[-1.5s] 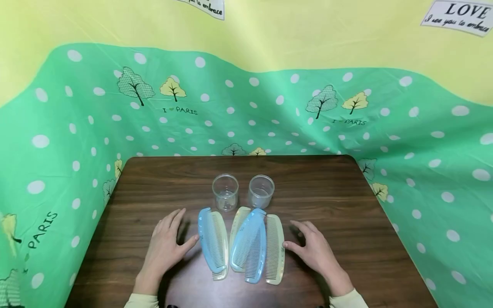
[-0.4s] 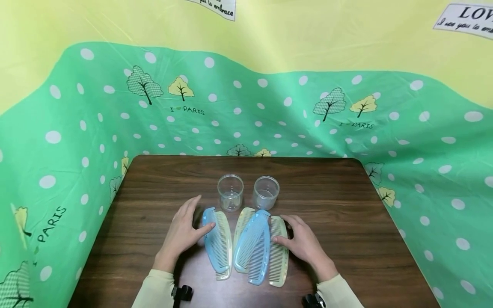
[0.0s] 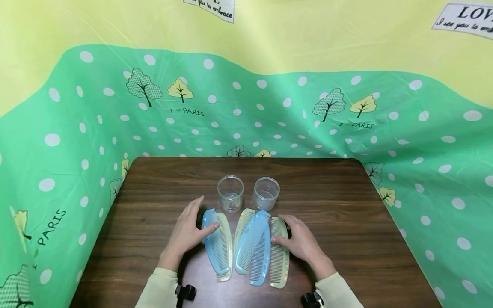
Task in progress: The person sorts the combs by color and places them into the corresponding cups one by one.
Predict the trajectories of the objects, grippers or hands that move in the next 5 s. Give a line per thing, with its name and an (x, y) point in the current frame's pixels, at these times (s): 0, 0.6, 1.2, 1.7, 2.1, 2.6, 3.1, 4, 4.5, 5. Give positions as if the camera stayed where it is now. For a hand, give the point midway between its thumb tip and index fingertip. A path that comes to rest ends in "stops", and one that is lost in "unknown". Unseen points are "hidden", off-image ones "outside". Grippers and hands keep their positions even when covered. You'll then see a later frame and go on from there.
pale yellow comb: (280, 252) (280, 252) (280, 252) (280, 252) (279, 252) (280, 252) (283, 254) (287, 256) (292, 254) (293, 249)
left hand: (217, 211) (223, 204) (227, 197) (231, 195) (233, 193) stops
right hand: (283, 228) (281, 227) (282, 227) (281, 226) (281, 226) (282, 227) (286, 228) (297, 227) (304, 223) (308, 220)

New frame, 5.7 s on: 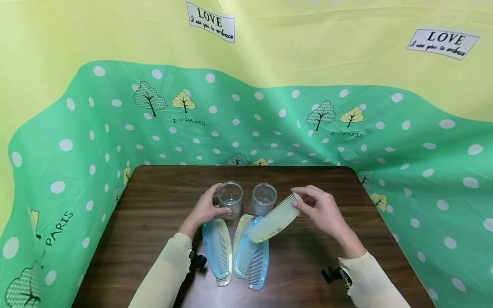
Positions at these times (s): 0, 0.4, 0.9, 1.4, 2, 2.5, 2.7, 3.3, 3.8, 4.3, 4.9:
pale yellow comb: (276, 219) (271, 204) (265, 189) (258, 182) (249, 181) (243, 184) (242, 184) (238, 186) (237, 188) stops
right hand: (300, 199) (298, 186) (295, 173) (285, 167) (271, 166) (264, 168) (261, 167) (254, 168) (251, 171) stops

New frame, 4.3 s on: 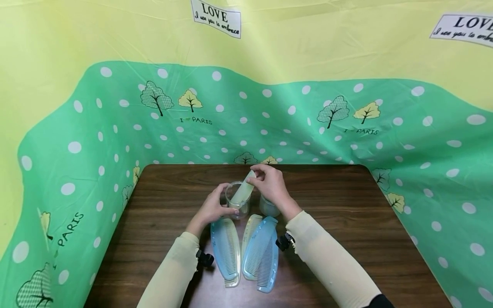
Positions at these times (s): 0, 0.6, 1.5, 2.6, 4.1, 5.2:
right hand: (256, 174) (257, 174) (265, 183) (262, 200) (253, 218) (253, 222)

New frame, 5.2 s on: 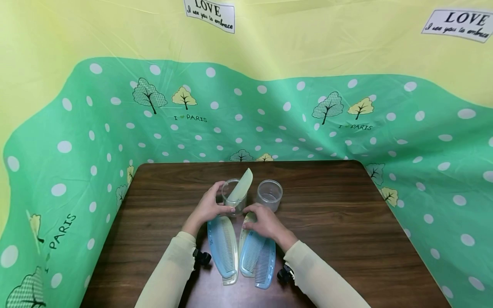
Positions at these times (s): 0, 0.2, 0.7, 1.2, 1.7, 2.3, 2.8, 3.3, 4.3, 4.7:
pale yellow comb: (243, 241) (243, 241) (243, 244) (244, 247) (244, 251) stops
right hand: (250, 219) (250, 222) (249, 225) (250, 226) (251, 226) (251, 228) (251, 231) stops

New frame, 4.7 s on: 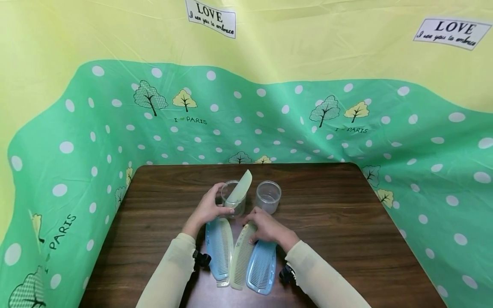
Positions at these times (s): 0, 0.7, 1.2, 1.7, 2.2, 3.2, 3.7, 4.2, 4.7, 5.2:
pale yellow comb: (241, 254) (241, 252) (242, 250) (244, 250) (248, 245) (255, 231) (256, 216) (255, 198) (254, 187) (252, 182)
right hand: (253, 234) (255, 230) (257, 227) (260, 226) (265, 222) (273, 214) (277, 201) (280, 184) (282, 175) (277, 171)

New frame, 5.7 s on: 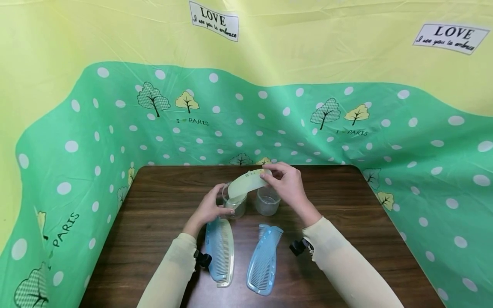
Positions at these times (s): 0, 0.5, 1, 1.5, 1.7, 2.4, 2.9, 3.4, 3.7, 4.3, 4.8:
pale yellow comb: (247, 182) (243, 186) stops
right hand: (269, 171) (261, 172) (257, 176) (254, 178) (254, 179) (257, 185) (258, 195) (253, 208) (249, 211) (242, 216) (240, 221)

